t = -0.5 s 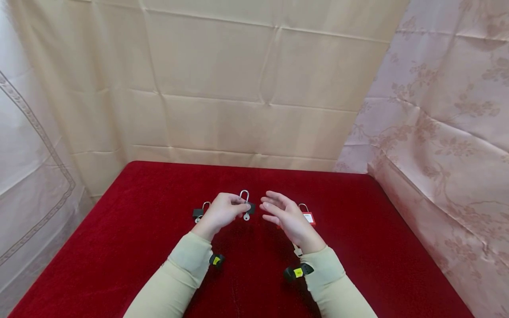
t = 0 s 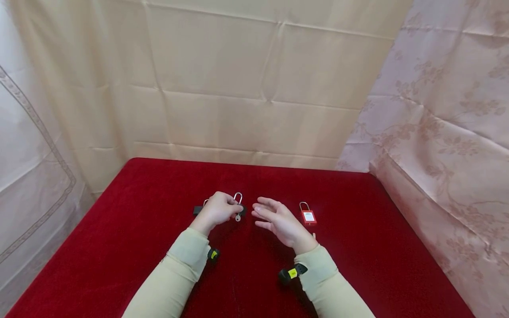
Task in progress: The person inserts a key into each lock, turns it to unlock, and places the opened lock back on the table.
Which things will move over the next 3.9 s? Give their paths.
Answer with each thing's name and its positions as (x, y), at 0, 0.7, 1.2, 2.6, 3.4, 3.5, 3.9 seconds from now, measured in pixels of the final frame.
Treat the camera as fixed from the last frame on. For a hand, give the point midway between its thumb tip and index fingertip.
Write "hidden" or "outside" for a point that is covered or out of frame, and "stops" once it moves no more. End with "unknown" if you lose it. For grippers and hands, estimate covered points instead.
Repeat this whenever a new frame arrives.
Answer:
black padlock with key: (240, 210) (234, 213) (231, 217) stops
left hand: (242, 210) (235, 214) (231, 216) (234, 204) (247, 190) (248, 190) (252, 188)
right hand: (258, 204) (252, 206) (246, 208) (256, 206) (286, 196) (289, 195) (302, 191)

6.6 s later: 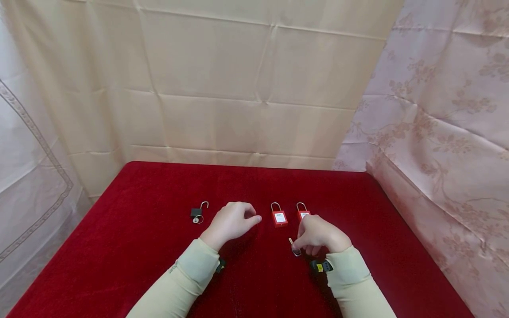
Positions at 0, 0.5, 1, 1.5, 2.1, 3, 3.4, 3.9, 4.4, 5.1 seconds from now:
silver key with red ring: (294, 248) (294, 247) (293, 247) (294, 247) (293, 246) (292, 234) (294, 217) (301, 197) (301, 196) (311, 191)
left hand: (259, 218) (259, 224) (259, 226) (259, 228) (258, 227) (257, 218) (257, 211) (253, 201) (253, 201) (266, 204)
right hand: (297, 246) (296, 249) (295, 250) (295, 251) (294, 251) (294, 239) (295, 224) (299, 206) (300, 206) (309, 199)

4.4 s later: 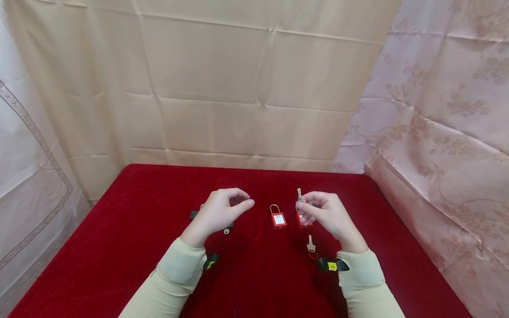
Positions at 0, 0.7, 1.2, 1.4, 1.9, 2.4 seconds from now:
silver key with red ring: (300, 197) (309, 193) stops
left hand: (252, 203) (264, 205) (273, 209) (274, 215) (279, 218) (281, 217)
right hand: (298, 207) (307, 201) stops

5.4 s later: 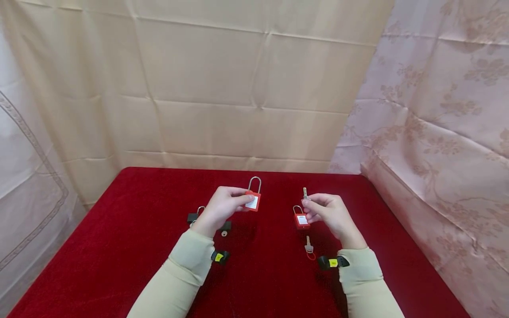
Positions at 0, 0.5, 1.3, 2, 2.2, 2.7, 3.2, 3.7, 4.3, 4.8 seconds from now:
silver key with red ring: (305, 196) (303, 197) (276, 212) (251, 229) (251, 229) (253, 223) (254, 223) (254, 221) (256, 217) (258, 212)
right hand: (304, 204) (301, 204) (275, 218) (251, 236) (251, 236) (253, 230) (254, 228) (255, 227) (256, 221) (259, 214)

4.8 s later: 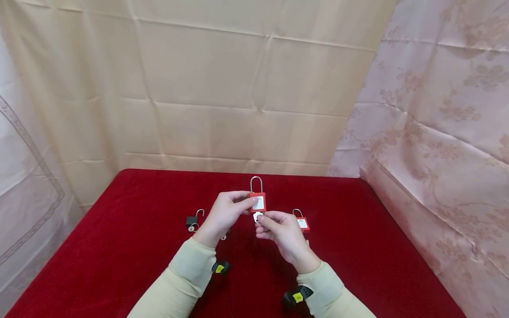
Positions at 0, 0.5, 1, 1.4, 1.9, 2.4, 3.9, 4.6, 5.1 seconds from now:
red padlock with white label: (258, 201) (256, 197) (257, 197) (258, 196) (260, 198) (261, 198) (267, 206) (280, 224) (282, 227)
silver key with red ring: (258, 216) (256, 213) (257, 213) (259, 212) (262, 215) (263, 215) (267, 223) (278, 240) (280, 243)
left hand: (257, 197) (254, 194) (255, 193) (256, 193) (258, 194) (259, 194) (265, 203) (279, 219) (281, 221)
right hand: (258, 218) (259, 216) (259, 216) (260, 216) (263, 217) (264, 219) (295, 193) (287, 200) (287, 202)

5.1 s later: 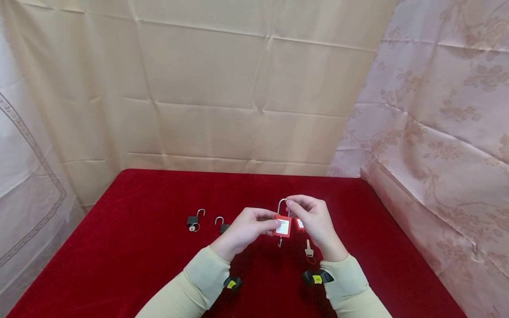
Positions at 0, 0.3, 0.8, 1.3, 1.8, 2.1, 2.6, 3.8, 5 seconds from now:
red padlock with white label: (282, 226) (283, 226) (284, 227) (286, 230) (284, 229) (284, 230) (283, 229) (274, 218) (264, 210)
silver key with red ring: (280, 242) (280, 243) (281, 244) (282, 247) (280, 246) (280, 247) (278, 245) (272, 234) (263, 225)
left hand: (281, 220) (281, 220) (282, 222) (284, 224) (283, 224) (283, 225) (282, 224) (273, 213) (263, 205)

